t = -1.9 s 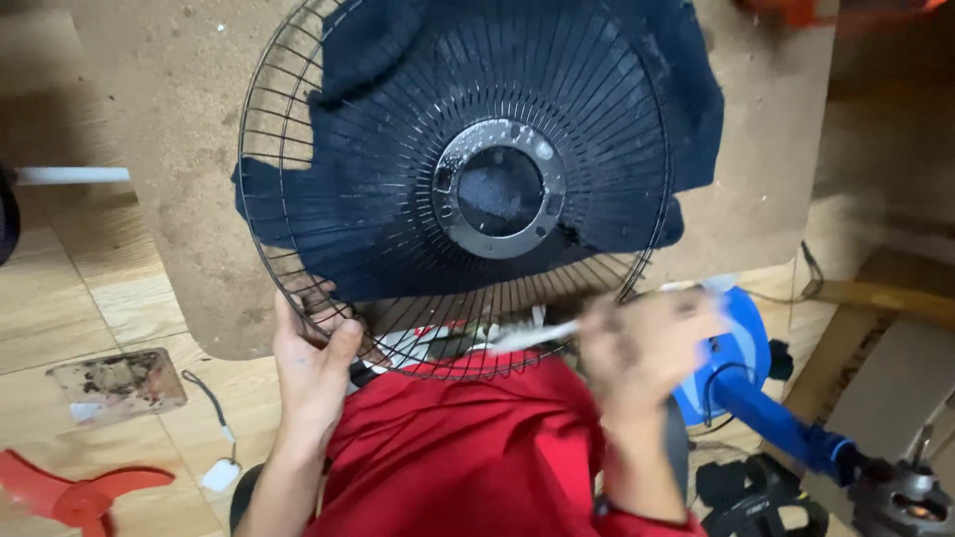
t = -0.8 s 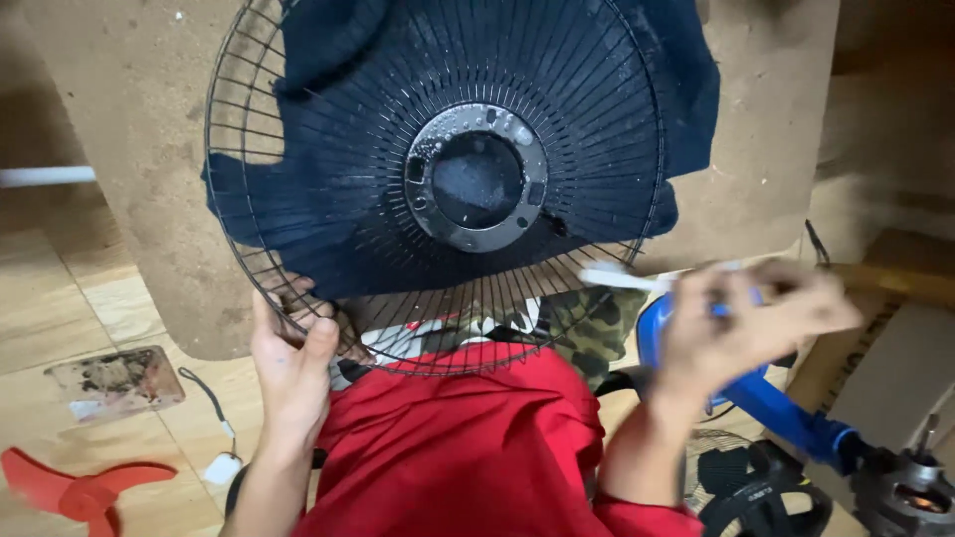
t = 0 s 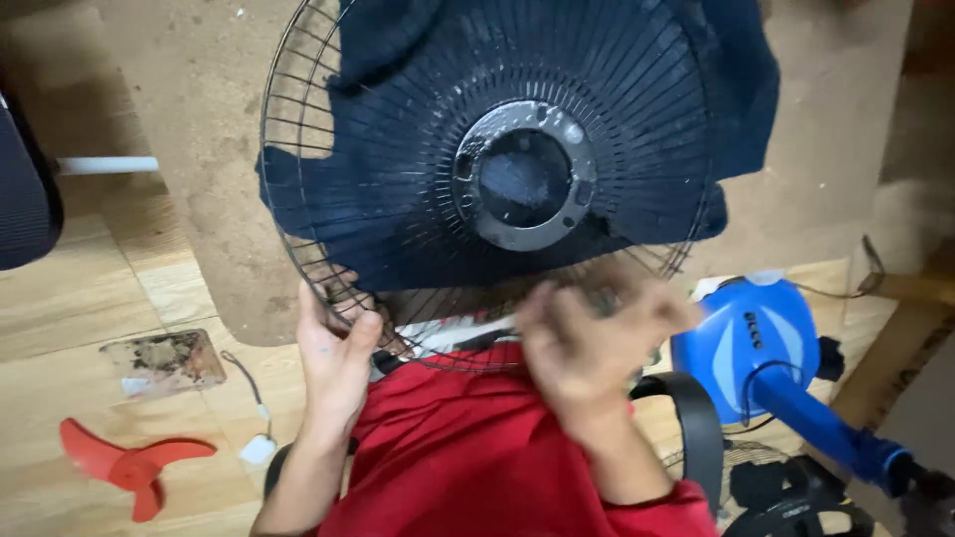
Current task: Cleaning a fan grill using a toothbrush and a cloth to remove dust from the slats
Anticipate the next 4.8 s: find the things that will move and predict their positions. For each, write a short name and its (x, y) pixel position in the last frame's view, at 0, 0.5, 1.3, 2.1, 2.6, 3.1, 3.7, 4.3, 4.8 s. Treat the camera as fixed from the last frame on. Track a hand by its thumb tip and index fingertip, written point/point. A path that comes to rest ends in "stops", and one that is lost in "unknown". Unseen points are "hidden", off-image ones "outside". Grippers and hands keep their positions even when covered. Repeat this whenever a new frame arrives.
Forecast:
black wire fan grill: (512, 167) (519, 163) (519, 160) (519, 158) (518, 159) (519, 158) (531, 161) (533, 160) (524, 166)
white toothbrush: (500, 324) (586, 289) (497, 273) (477, 295) (473, 259) (497, 218) (444, 249) (424, 227) (415, 167)
left hand: (373, 315)/(344, 273) (382, 311)/(347, 273) (404, 306)/(365, 279) (398, 311)/(360, 284) (394, 310)/(358, 282) (398, 309)/(363, 281) stops
right hand: (583, 292)/(581, 310) (645, 279)/(639, 289) (530, 205)/(564, 243) (520, 205)/(545, 221) (509, 172)/(536, 204) (527, 150)/(553, 177) (489, 166)/(511, 184) (466, 130)/(486, 166) (445, 67)/(486, 91)

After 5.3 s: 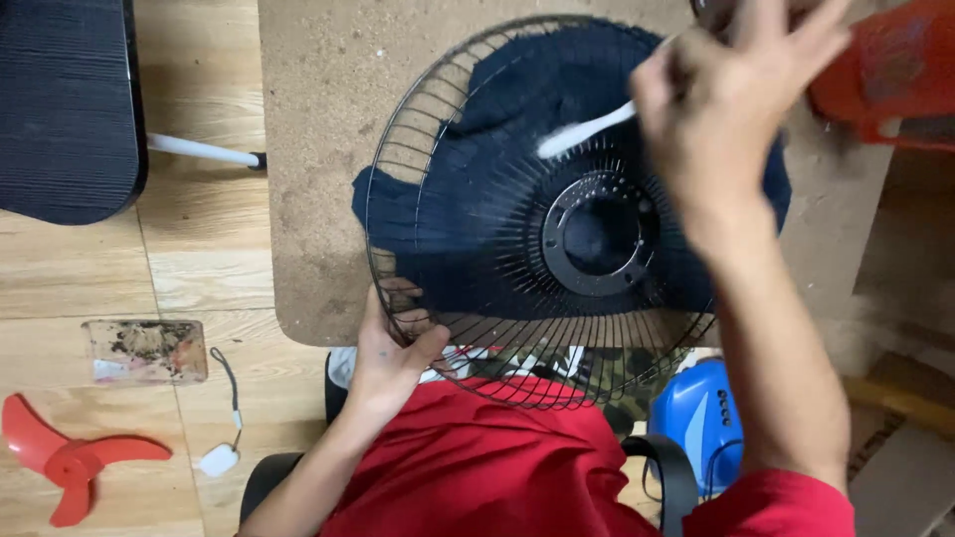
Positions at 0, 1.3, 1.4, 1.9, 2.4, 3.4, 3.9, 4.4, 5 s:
white toothbrush: (616, 116) (695, 151) (643, 213) (680, 275) (719, 280) (709, 315) (621, 351) (583, 364) (618, 316)
left hand: (446, 328)/(417, 298) (439, 326)/(413, 300) (439, 328)/(413, 300) (430, 326)/(404, 291) (431, 328)/(402, 288) (433, 328)/(400, 287) (437, 326)/(407, 287) (437, 326)/(408, 295) (440, 328)/(411, 297)
right hand: (667, 61)/(692, 88) (726, 110)/(737, 128) (712, 139)/(722, 155) (753, 205)/(759, 235) (777, 237)/(785, 267) (751, 288)/(745, 321) (678, 317)/(679, 345) (636, 306)/(646, 338) (647, 293)/(651, 311)

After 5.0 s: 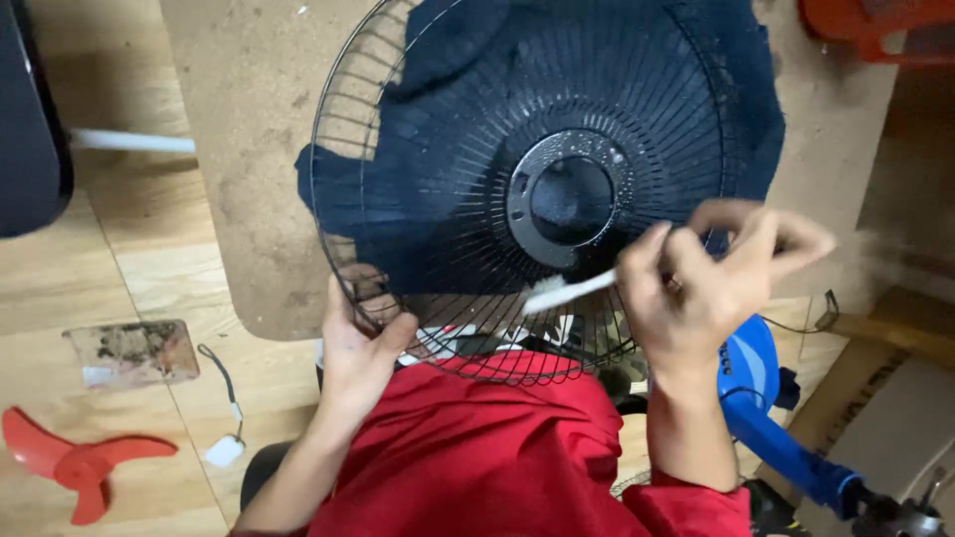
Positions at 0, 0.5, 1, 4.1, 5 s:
white toothbrush: (600, 282) (591, 277) (552, 294) (531, 259) (510, 254)
right hand: (629, 255)/(634, 274) (722, 260)/(676, 279) (587, 258)/(583, 287) (578, 216)/(579, 239) (576, 190)/(584, 228)

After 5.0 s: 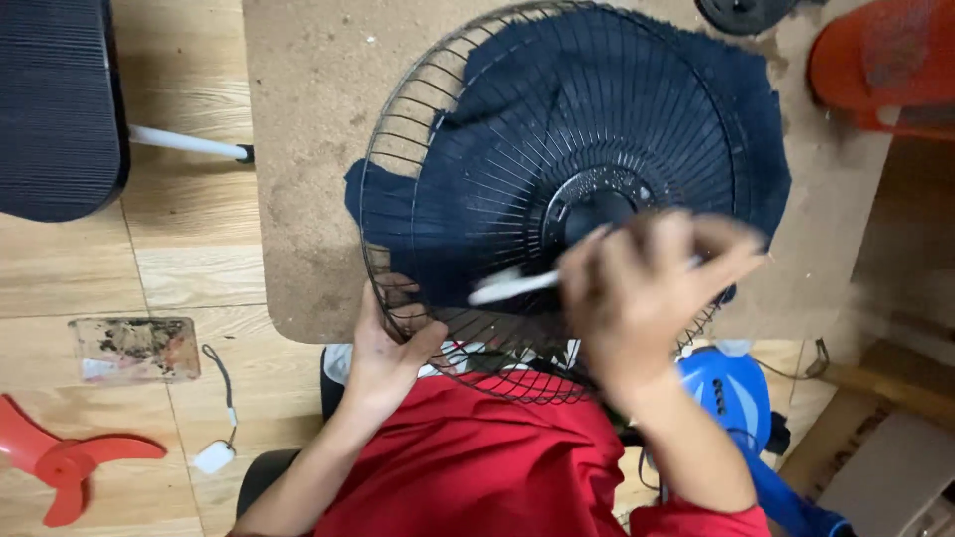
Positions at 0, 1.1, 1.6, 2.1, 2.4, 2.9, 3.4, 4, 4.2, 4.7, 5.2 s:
white toothbrush: (546, 279) (500, 288) (563, 257) (607, 240) (624, 245) (598, 238) (527, 254) (528, 250) (591, 229) (502, 252) (616, 204)
right hand: (612, 224)/(619, 259) (571, 231)/(581, 257) (604, 200)/(625, 229) (654, 206)/(661, 224) (693, 198)/(687, 242) (636, 195)/(646, 222) (584, 201)/(596, 228) (592, 199)/(596, 226) (642, 178)/(649, 206) (547, 184)/(568, 219) (670, 150)/(675, 189)

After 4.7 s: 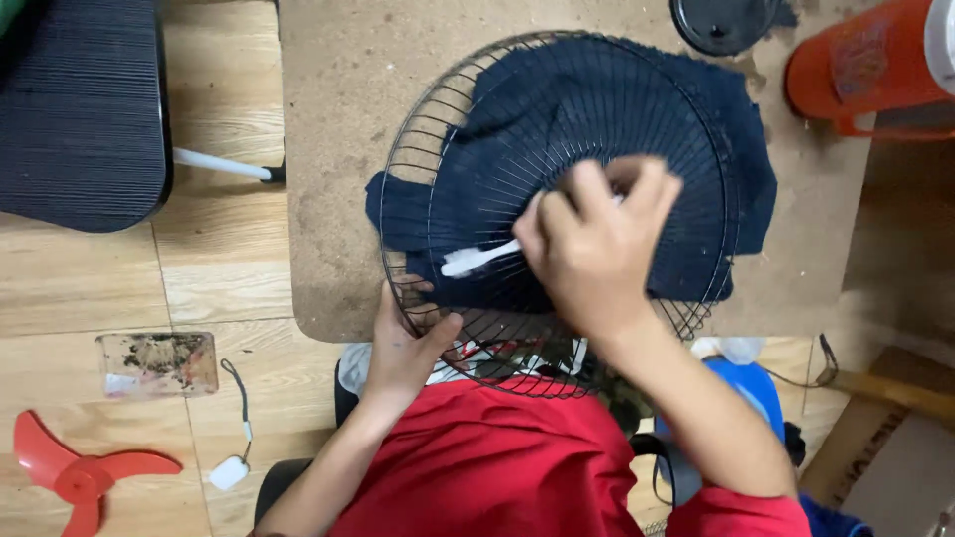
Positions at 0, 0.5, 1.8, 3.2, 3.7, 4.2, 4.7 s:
white toothbrush: (510, 248) (611, 203) (572, 200) (666, 144) (694, 223) (694, 254) (695, 242)
right hand: (550, 187)/(569, 217) (657, 154)/(663, 188) (607, 146)/(615, 175) (695, 108)/(708, 123) (744, 157)/(748, 190) (732, 207)/(737, 238) (714, 225)/(729, 238)

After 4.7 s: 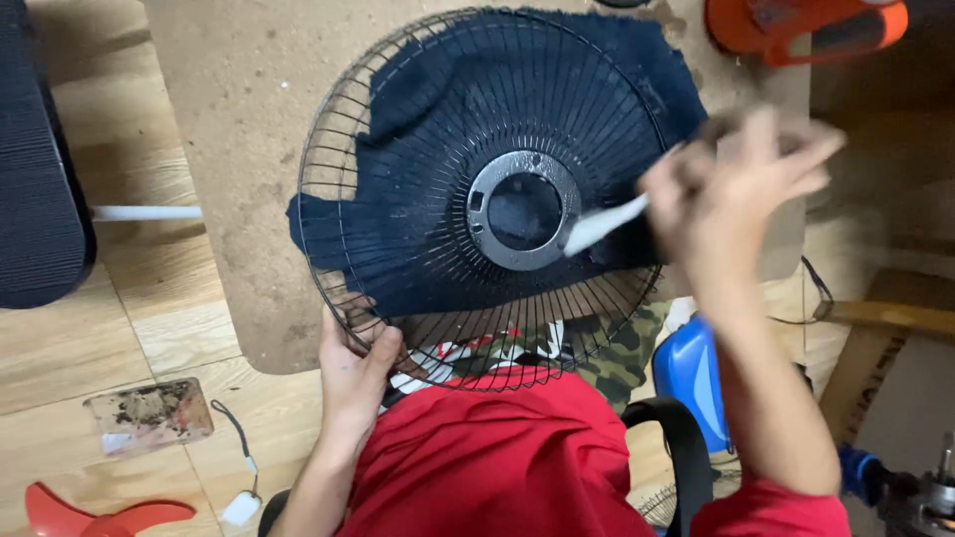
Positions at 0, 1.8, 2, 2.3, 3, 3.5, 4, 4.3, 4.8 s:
black wire fan grill: (510, 207) (526, 224) (526, 229) (523, 222) (524, 217) (522, 232) (521, 219) stops
white toothbrush: (633, 207) (537, 267) (540, 258) (537, 201) (596, 126) (616, 179) (663, 173) (644, 237) (673, 224)
right hand: (648, 187)/(665, 198) (683, 166)/(637, 189) (598, 183)/(624, 164) (554, 164)/(576, 178) (608, 113)/(661, 78) (659, 110)/(672, 140) (692, 134)/(704, 166) (687, 175)/(701, 211) (699, 172)/(715, 208)

